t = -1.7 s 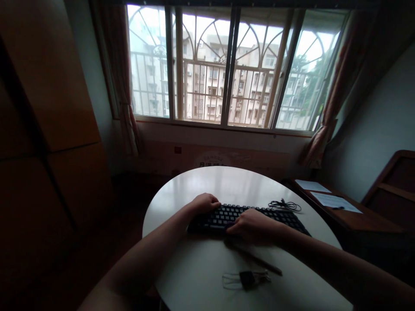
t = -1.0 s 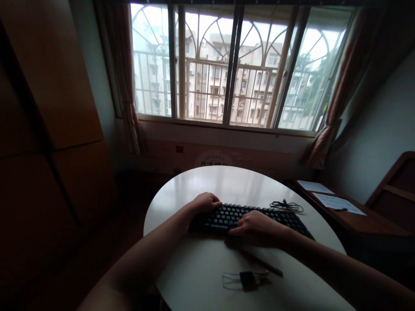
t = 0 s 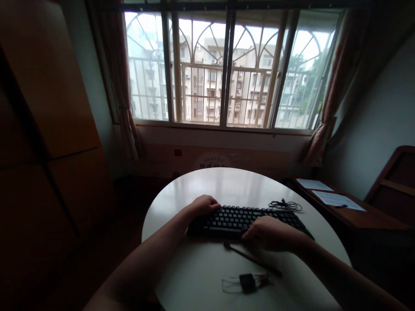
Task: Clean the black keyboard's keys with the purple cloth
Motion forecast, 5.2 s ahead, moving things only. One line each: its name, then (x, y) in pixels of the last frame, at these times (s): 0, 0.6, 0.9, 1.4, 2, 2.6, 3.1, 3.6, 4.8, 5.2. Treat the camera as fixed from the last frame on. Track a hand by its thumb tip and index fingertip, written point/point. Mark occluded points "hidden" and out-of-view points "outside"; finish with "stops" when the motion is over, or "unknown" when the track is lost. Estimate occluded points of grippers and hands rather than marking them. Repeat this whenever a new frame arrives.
purple cloth: hidden hidden (253, 228) (258, 237) (260, 237) (260, 238) (264, 243) (264, 244) stops
right hand: (252, 239)/(245, 246) (258, 223)/(250, 222) (256, 233)/(250, 234) (248, 234)/(242, 234) (249, 235)/(243, 234) (247, 231)/(244, 233) (254, 233)/(243, 233) (252, 235)/(244, 233) (250, 232)/(248, 234) (248, 232)/(247, 234)

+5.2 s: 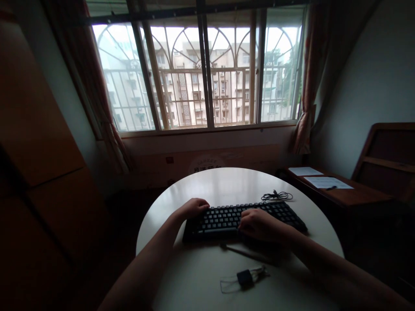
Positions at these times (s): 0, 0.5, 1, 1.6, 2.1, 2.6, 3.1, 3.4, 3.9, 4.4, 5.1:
right hand: (243, 230)/(242, 233) (251, 229)/(250, 232) (250, 230)/(249, 232) (252, 230)/(250, 233) (250, 230)/(248, 233) (249, 230)/(245, 233) (250, 230)/(246, 232) (253, 230)/(250, 232) (254, 229)/(251, 231) stops

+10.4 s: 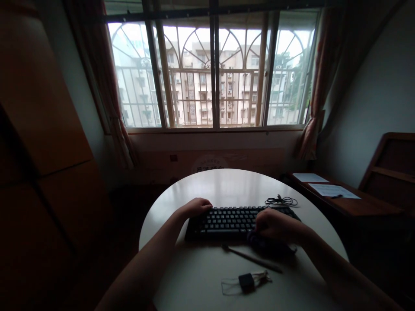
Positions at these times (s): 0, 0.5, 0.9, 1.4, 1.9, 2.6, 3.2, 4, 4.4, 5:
right hand: (262, 233)/(258, 235) (260, 233)/(257, 236) (262, 233)/(259, 235) (261, 233)/(259, 235) (265, 232)/(263, 234) (267, 233)/(267, 234) (264, 232)/(263, 233) (263, 233)/(262, 234) (266, 232)/(267, 233) (268, 231)/(267, 232)

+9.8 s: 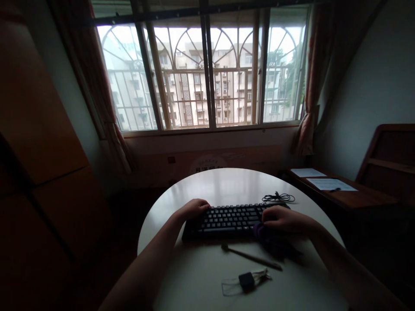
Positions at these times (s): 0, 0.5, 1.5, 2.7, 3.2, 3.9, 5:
purple cloth: (276, 239) (276, 239) (275, 239) (275, 238) (275, 239) (276, 240) (324, 239)
right hand: (265, 226)/(266, 227) (265, 225)/(266, 227) (265, 225)/(266, 227) (265, 225)/(266, 227) (265, 225)/(266, 227) (266, 228)/(267, 230) (315, 212)/(310, 216)

